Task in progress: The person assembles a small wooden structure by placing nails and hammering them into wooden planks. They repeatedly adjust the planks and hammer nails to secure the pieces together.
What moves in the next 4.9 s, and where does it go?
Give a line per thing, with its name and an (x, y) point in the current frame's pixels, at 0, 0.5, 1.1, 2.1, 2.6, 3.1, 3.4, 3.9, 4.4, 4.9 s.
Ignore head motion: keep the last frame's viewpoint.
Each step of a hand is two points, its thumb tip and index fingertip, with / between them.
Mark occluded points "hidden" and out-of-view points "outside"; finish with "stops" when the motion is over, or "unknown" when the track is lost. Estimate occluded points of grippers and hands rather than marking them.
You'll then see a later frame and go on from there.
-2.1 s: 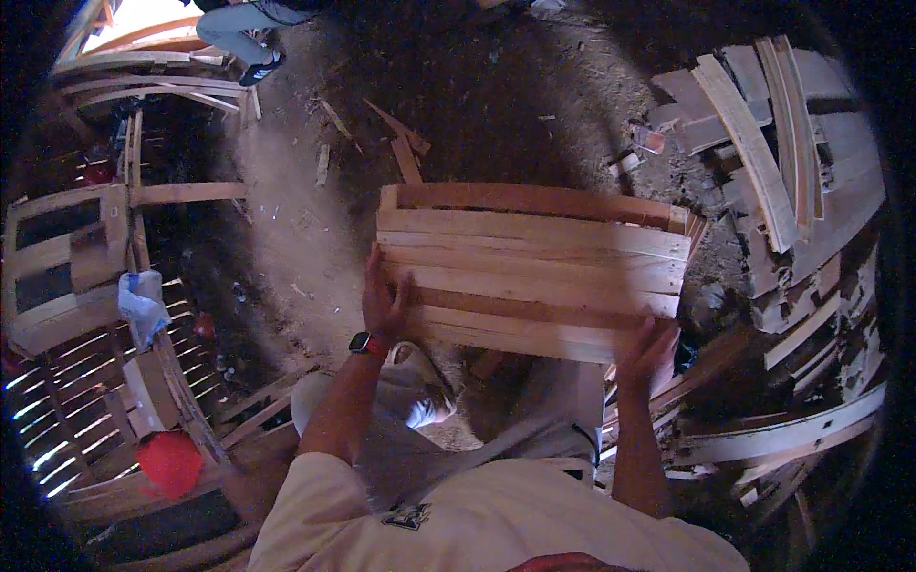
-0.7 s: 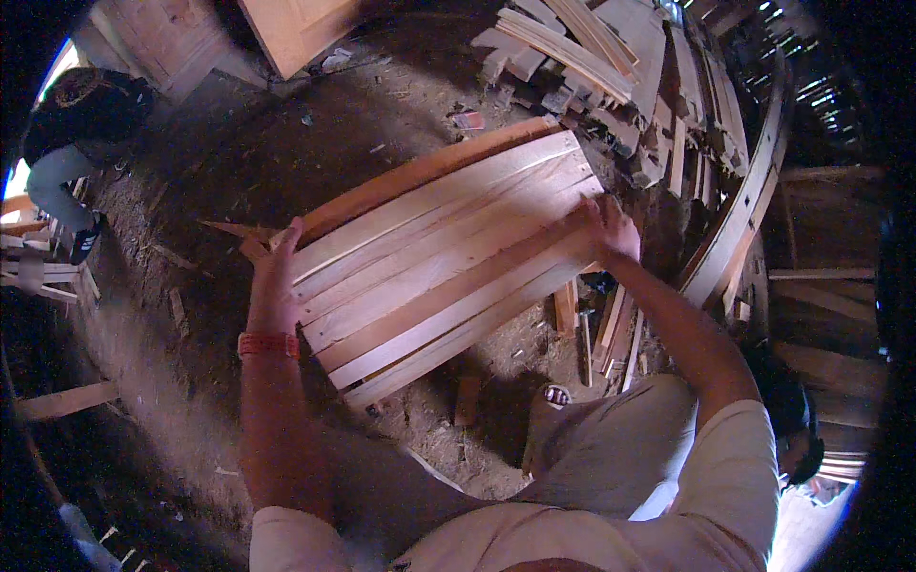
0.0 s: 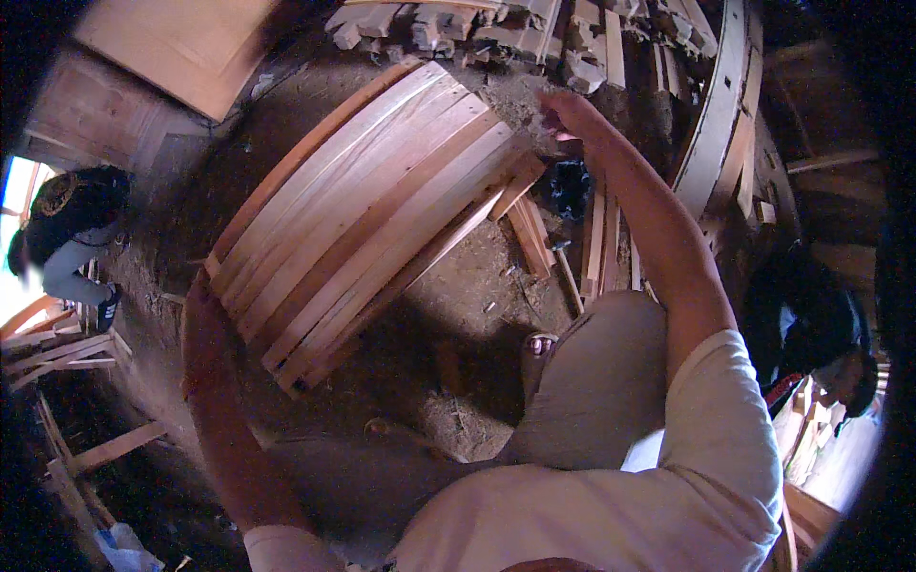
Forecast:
slatted wooden structure: (369, 229) (385, 214) (361, 225) (356, 250) (356, 250) (356, 250) (356, 250) (349, 237) (361, 225) (412, 192)
wooden-handled hammer: (567, 275) (567, 275) (567, 275) (567, 275) (567, 275) (602, 259) (622, 249) (652, 235) (552, 108) (621, 142)
metal nail: hidden hidden hidden (396, 167) (326, 237) hidden hidden hidden hidden hidden
left hand: (212, 282)/(216, 272) (247, 318)/(225, 288) (212, 328)/(243, 322) (366, 261)/(343, 194) (327, 244)/(337, 219) (204, 396)/(212, 385) (253, 370)/(264, 364) (259, 315)/(273, 297) (243, 310)/(253, 299) (258, 250)/(270, 245)
right hand: (538, 97)/(537, 118) (571, 190)/(567, 184) (560, 188)/(562, 186) (448, 134)/(426, 146) (371, 210)/(356, 220) (578, 196)/(583, 199) (600, 188)/(605, 194) (659, 216)/(659, 226) (539, 136)/(539, 144) (595, 166)/(593, 178)

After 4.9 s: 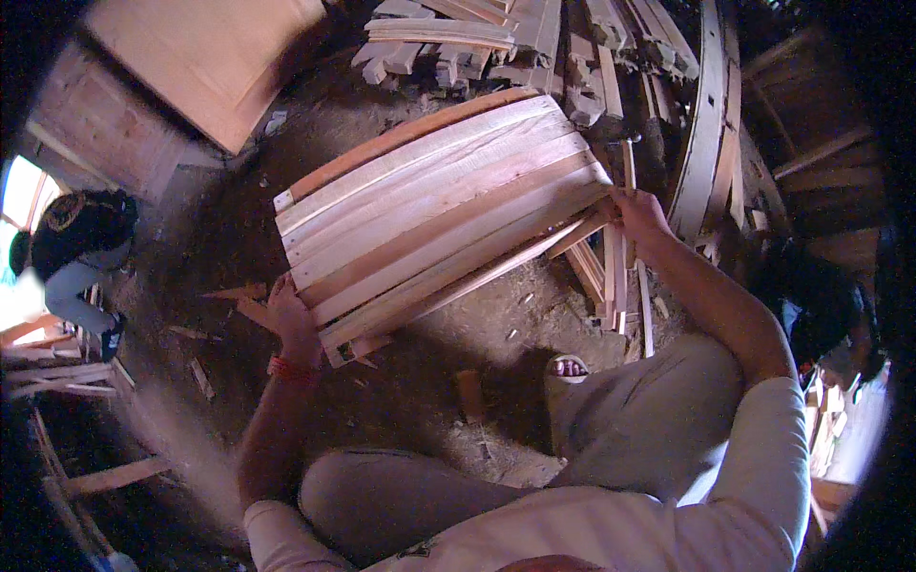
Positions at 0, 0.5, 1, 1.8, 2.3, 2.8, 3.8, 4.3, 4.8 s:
slatted wooden structure: (441, 222) (464, 210) (465, 197) stops
wooden-handled hammer: (628, 167) (673, 184) (368, 382) (456, 330) (443, 272) (461, 264) (462, 263) (463, 256) (556, 336)
metal nail: hidden hidden (299, 238) (306, 242) (325, 241) (331, 237) (303, 227) (305, 236) hidden
left hand: (286, 276)/(298, 272) (316, 240)/(330, 237) (294, 237)/(300, 242) (305, 240)/(317, 240) (325, 248)/(327, 239) (327, 244)/(330, 236) (302, 232)/(307, 221) (297, 239)/(305, 230) (301, 246)/(307, 239)
right hand: (608, 190)/(607, 202) (655, 200)/(649, 208) (418, 407)/(429, 398) (484, 329)/(459, 310) (467, 304)/(479, 300) (483, 297)/(498, 298) (482, 301)/(494, 298) (481, 298)/(493, 292) (576, 356)/(584, 344)

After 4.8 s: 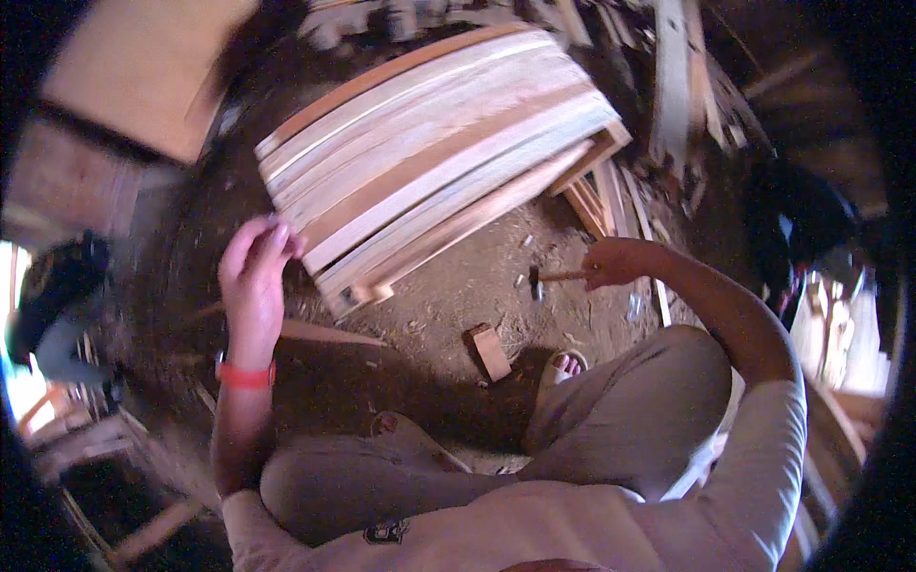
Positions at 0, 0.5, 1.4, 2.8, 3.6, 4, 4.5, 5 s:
wooden-handled hammer: (564, 276) (595, 303) stops
metal nail: hidden hidden hidden (435, 212) (430, 225) (443, 236) (466, 252) (400, 277)
metal nail: hidden hidden hidden (456, 219) (450, 250) hidden hidden hidden
left hand: (274, 232)/(279, 222) (407, 405)/(405, 392) (437, 365)/(419, 353) (432, 224)/(435, 216) (437, 239)/(440, 237) (450, 247)/(437, 243) (470, 254)/(471, 257) (408, 279)/(407, 278)
right hand: (589, 293)/(594, 279) (577, 174)/(576, 176) (555, 153)/(556, 154) (469, 216)/(460, 217) (464, 250)/(454, 248) (472, 301)/(459, 287) (637, 238)/(638, 241) (584, 298)/(582, 294)

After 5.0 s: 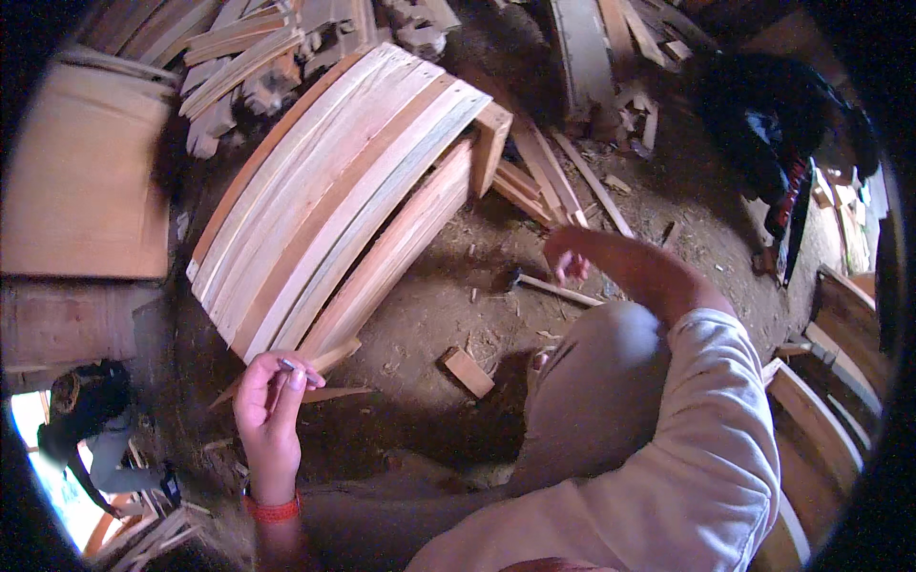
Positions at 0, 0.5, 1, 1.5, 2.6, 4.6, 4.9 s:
wooden-handled hammer: (551, 289) (561, 272) (313, 269) (329, 228) (249, 270) (240, 302) (242, 301)
metal nail: (293, 369) (224, 342) (254, 312) (253, 307) (259, 307) stops
left hand: (299, 369)/(301, 366) (214, 357)/(217, 344) (247, 330)/(245, 324) (248, 322)/(248, 316) (250, 323)/(246, 317) stops
right hand: (563, 285)/(562, 280) (588, 274)/(597, 266) (390, 303)/(382, 283) (374, 251)/(373, 233) (323, 305)/(312, 281) (311, 313)/(281, 289) (312, 312)/(287, 289)

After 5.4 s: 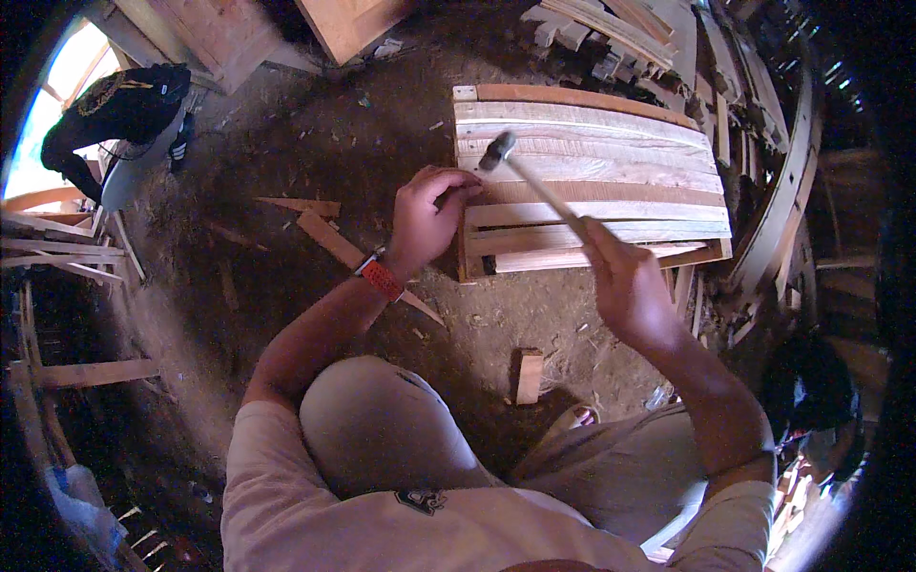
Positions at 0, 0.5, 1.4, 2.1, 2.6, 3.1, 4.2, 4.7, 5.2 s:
wooden-handled hammer: (538, 187) (547, 178) (534, 186) (536, 184) (537, 171) (591, 137) (538, 186) (603, 132) (555, 164)
left hand: (471, 187)/(471, 181) (471, 188)/(473, 180) (455, 189)/(492, 199) stops
right hand: (597, 250)/(592, 219) (606, 251)/(604, 217) (592, 251)/(590, 217) (597, 245)/(590, 212) (599, 241)/(590, 210) (619, 233)/(618, 200) (601, 246)/(596, 214) (607, 242)/(603, 209) (610, 246)/(604, 208)

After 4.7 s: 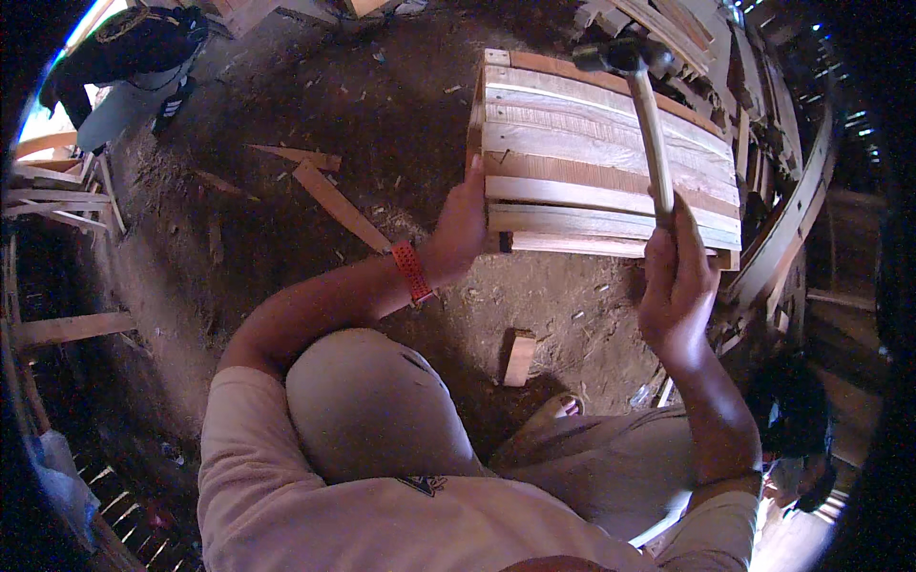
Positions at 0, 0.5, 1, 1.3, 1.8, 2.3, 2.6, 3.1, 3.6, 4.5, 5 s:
wooden-handled hammer: (650, 126) (594, 149) (566, 178) (568, 177) (593, 152) (651, 137) (645, 135) (572, 174) (682, 167) (710, 133) (588, 156)
left hand: (484, 161)/(517, 174) (482, 162)/(517, 175) (483, 161)/(520, 175) (482, 158)/(524, 177) (478, 177)/(524, 191) (509, 268)/(506, 228) (511, 267)/(510, 226) (513, 267)/(511, 230) (511, 273)/(509, 237) (512, 271)/(510, 234) (518, 271)/(512, 230)
right hand: (637, 240)/(637, 204) (638, 244)/(639, 204) (623, 250)/(620, 210) (627, 250)/(620, 212) (631, 245)/(628, 214) (651, 244)/(650, 204) (654, 243)/(655, 199) (631, 251)/(627, 212) (648, 255)/(648, 214) (644, 244)/(640, 210) (639, 251)/(638, 212)

